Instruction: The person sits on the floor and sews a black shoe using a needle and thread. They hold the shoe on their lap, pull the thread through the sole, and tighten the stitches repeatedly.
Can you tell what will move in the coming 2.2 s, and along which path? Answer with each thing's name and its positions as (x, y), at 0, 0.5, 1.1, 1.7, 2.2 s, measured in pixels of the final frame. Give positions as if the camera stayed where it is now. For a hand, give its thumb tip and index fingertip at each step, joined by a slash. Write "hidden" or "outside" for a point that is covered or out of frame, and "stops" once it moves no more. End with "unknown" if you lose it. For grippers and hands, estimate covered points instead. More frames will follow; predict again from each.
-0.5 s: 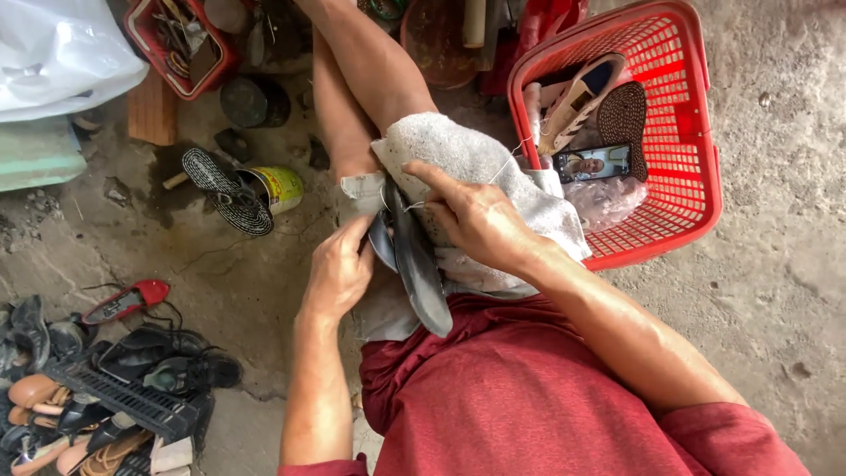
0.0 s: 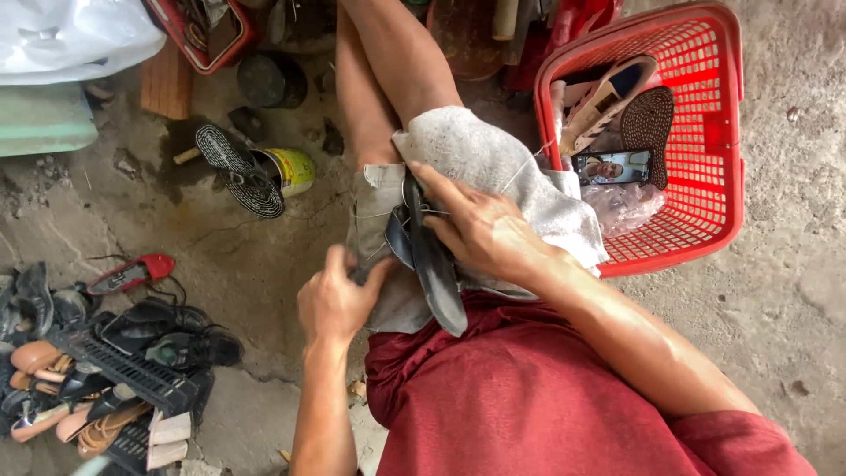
black sandal: (430, 258) (429, 255) (449, 235) (450, 231) (452, 228)
sewing awl needle: hidden (360, 273) (418, 242) (431, 239) (445, 255)
white thread: (431, 212) (448, 241) (448, 206) stops
left hand: (389, 268)/(352, 267) (387, 260)/(376, 268) (409, 238)/(418, 222) (430, 234)/(423, 235) (441, 245)/(439, 263)
right hand: (428, 220)/(415, 165) (480, 258)/(471, 267) (468, 272)/(465, 224) (467, 264)/(463, 226) (462, 261)/(463, 227)

